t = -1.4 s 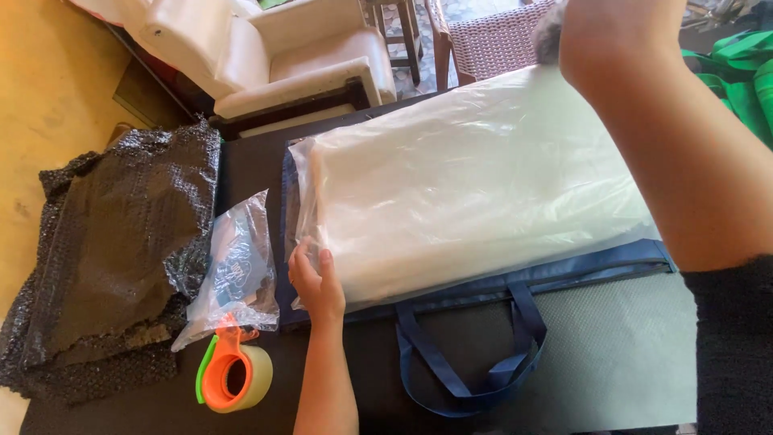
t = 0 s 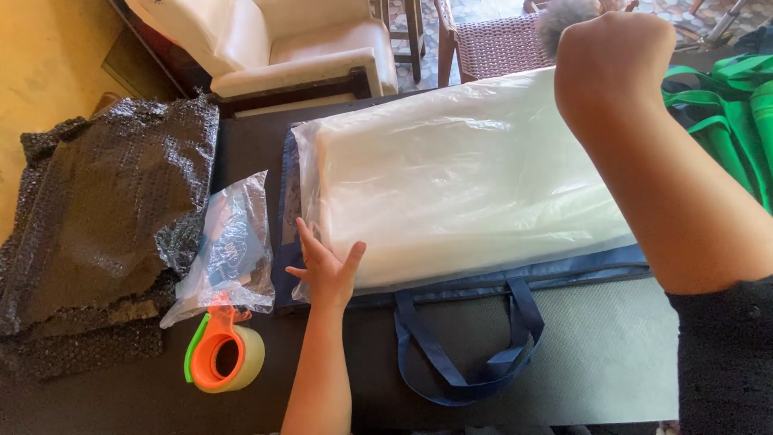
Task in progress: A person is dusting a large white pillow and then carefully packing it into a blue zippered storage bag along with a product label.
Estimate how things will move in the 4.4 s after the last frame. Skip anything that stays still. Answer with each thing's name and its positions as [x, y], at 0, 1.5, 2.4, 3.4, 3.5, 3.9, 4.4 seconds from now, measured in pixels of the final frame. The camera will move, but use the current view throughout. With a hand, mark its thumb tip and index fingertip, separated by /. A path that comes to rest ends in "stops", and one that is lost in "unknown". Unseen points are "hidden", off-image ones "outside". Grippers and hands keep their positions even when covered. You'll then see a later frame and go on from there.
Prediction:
feather duster with green handle: [568, 22] [326, 159] [351, 112] [498, 250] [538, 234] [595, 224] [653, 171]
white pillow in plastic wrap: [471, 184] [458, 186] [458, 176] [461, 171] [457, 171] [459, 175] [454, 183]
left hand: [362, 243]/[302, 219] [351, 264]/[266, 236] [349, 263]/[263, 234] [351, 267]/[302, 238] [351, 267]/[301, 238] [349, 268]/[297, 240] [348, 274]/[304, 256]
right hand: [601, 81]/[581, 70] [412, 136]/[401, 127] [412, 105]/[407, 93] [625, 298]/[616, 288] [659, 311]/[654, 297] [692, 348]/[691, 328] [725, 308]/[729, 280]

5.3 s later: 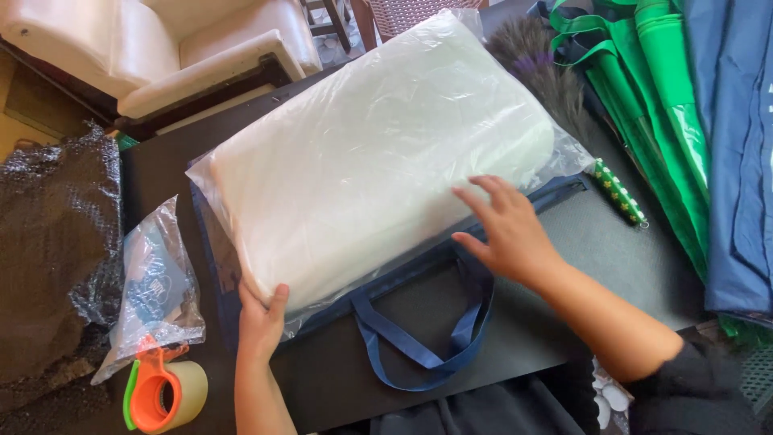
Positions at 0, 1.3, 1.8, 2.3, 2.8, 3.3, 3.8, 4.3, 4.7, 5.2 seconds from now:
white pillow in plastic wrap: [380, 163] [587, 237] [593, 219] [602, 227] [598, 231] [573, 260] [502, 271] [492, 264] [489, 249] [460, 220]
blue storage bag with clear window: [411, 263] [334, 203] [335, 189] [308, 175] [305, 182] [306, 181] [280, 182] [278, 183] [293, 194] [281, 191]
left hand: [283, 286]/[249, 276] [411, 296]/[423, 253] [410, 274]/[422, 246] [377, 197]/[376, 178] [382, 240]/[378, 222] [276, 193]/[289, 179] [249, 201]/[256, 182] [274, 221]/[228, 221] [321, 297]/[318, 288] [286, 358]/[285, 335]
right hand: [457, 233]/[458, 186] [577, 186]/[598, 162] [510, 201]/[508, 203] [518, 244]/[519, 247] [511, 247]/[510, 252] [485, 268]/[488, 275] [407, 297]/[406, 298] [390, 288]/[391, 284] [392, 250]/[387, 247] [368, 162]/[374, 163]

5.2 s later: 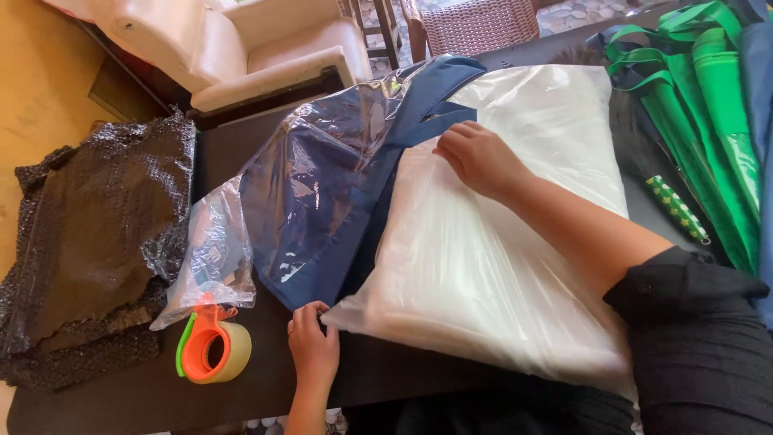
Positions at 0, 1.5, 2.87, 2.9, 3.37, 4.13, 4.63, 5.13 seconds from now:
white pillow in plastic wrap: [507, 224] [479, 191] [457, 263] [457, 263] [459, 259] [478, 302] [488, 332] [480, 299]
blue storage bag with clear window: [344, 175] [360, 148] [428, 153] [427, 152] [435, 149] [451, 208] [462, 266] [457, 240]
left hand: [325, 334]/[327, 312] [360, 286]/[357, 279] [271, 278]/[261, 272] [272, 278]/[263, 272] [268, 279]/[272, 272] [247, 357]/[260, 339] [256, 413]/[270, 391] [277, 397]/[278, 381]
right hand: [435, 152]/[439, 154] [375, 236]/[370, 237] [647, 203]/[645, 176] [641, 209]/[637, 183] [614, 202]/[609, 200] [689, 254]/[691, 261] [696, 326]/[682, 341] [688, 376]/[679, 307]

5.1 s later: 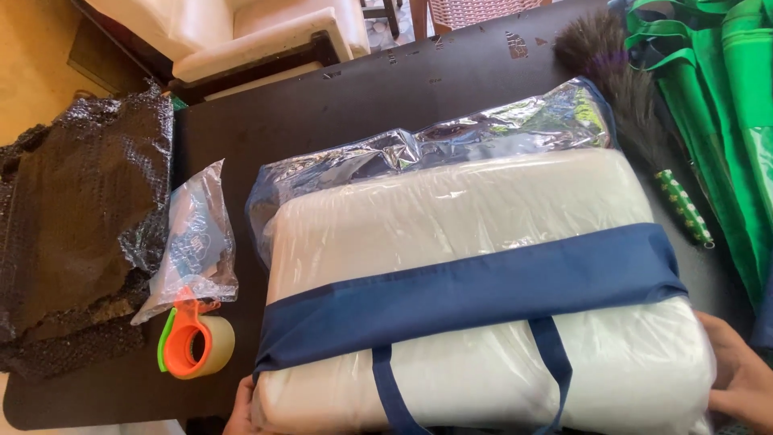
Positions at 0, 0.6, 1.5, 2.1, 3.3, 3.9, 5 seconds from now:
white pillow in plastic wrap: [471, 296] [437, 189] [431, 175] [420, 143] stops
blue storage bag with clear window: [449, 236] [431, 177] [431, 176] [420, 155] [427, 153] stops
left hand: [265, 389]/[266, 372] [287, 298]/[284, 303] [292, 280]/[267, 270] [285, 245]/[275, 253] [291, 241]/[254, 229] [389, 272]/[377, 258] [393, 268]/[377, 256]
right hand: [678, 387]/[677, 314] [620, 237]/[625, 243] [601, 233]/[619, 204] [587, 187]/[588, 190] [580, 189]/[609, 165] [505, 223]/[505, 220] [502, 241]/[501, 233]

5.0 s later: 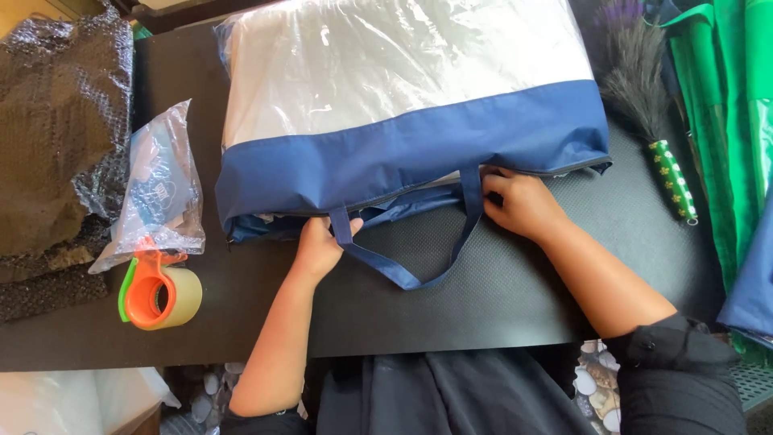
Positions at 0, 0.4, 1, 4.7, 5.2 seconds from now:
white pillow in plastic wrap: [408, 87] [402, 72] stops
blue and white product label: hidden hidden hidden [90, 311] [41, 401]
clear plastic packet of labels: [159, 191] [159, 191] [159, 191] [151, 224] [161, 228]
left hand: [365, 224]/[350, 210] [389, 290]/[385, 273] [369, 349]/[363, 352] [135, 308]/[133, 312] [128, 379]/[123, 395]
right hand: [482, 201]/[481, 193] [473, 207]/[470, 184] [494, 247]/[496, 246] unknown

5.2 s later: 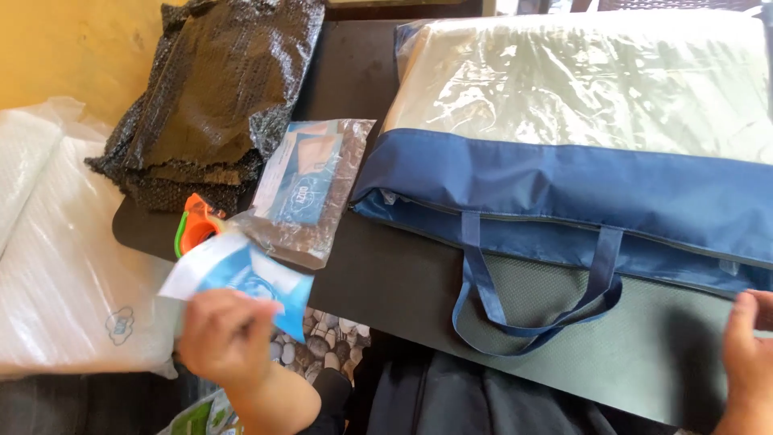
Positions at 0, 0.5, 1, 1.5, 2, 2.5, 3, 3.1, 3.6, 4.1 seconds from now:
blue storage bag with clear window: [580, 139] [580, 139] [559, 142] [606, 120] [596, 133] [594, 129] [584, 134] [584, 135] [580, 140] [579, 142]
blue and white product label: [242, 280] [532, 285] outside [584, 321] [575, 129] [565, 124] [568, 101] [572, 94] [578, 84] [578, 84]
left hand: [278, 293]/[269, 304] [490, 398]/[486, 373] [465, 293]/[474, 281] [474, 307]/[465, 289] [486, 359]/[474, 335] [473, 353]/[465, 333] [463, 357]/[463, 344] [464, 351]/[464, 346] [406, 234]/[413, 219] [367, 196]/[364, 195]

